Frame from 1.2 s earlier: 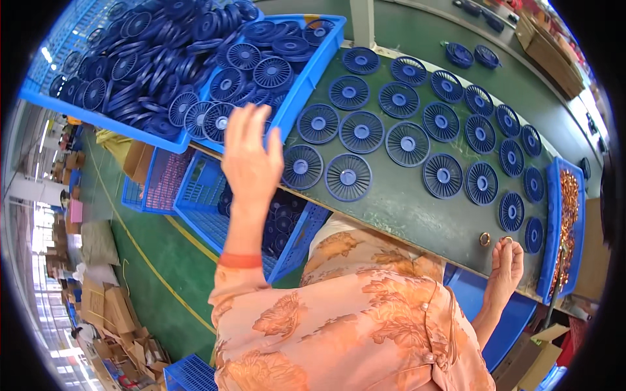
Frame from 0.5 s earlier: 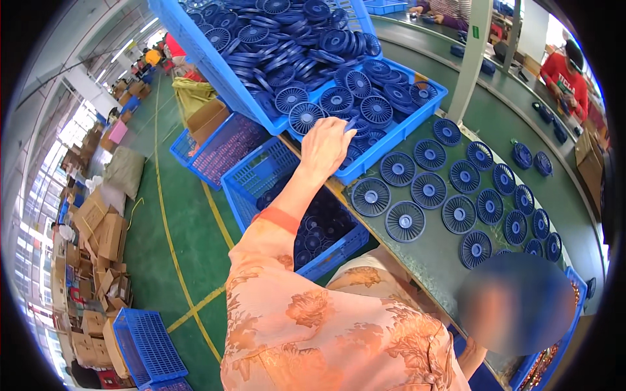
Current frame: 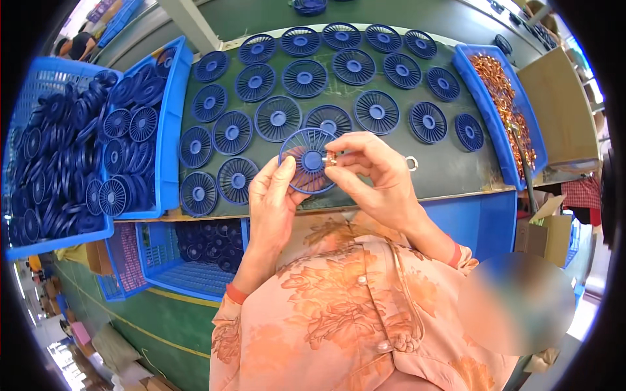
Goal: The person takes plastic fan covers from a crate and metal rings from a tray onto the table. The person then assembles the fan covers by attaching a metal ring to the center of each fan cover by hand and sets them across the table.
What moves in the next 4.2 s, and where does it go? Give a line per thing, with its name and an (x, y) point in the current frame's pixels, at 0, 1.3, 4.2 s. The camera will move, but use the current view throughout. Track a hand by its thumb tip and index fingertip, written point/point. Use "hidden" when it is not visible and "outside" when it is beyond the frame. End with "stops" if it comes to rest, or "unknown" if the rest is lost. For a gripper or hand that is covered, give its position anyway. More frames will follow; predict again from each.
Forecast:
blue plastic fan cover: (311, 160) (326, 184) hidden
left hand: (285, 156)/(303, 149) (326, 194)/(327, 171) unknown
right hand: (334, 171)/(332, 146) (374, 195)/(382, 173) unknown

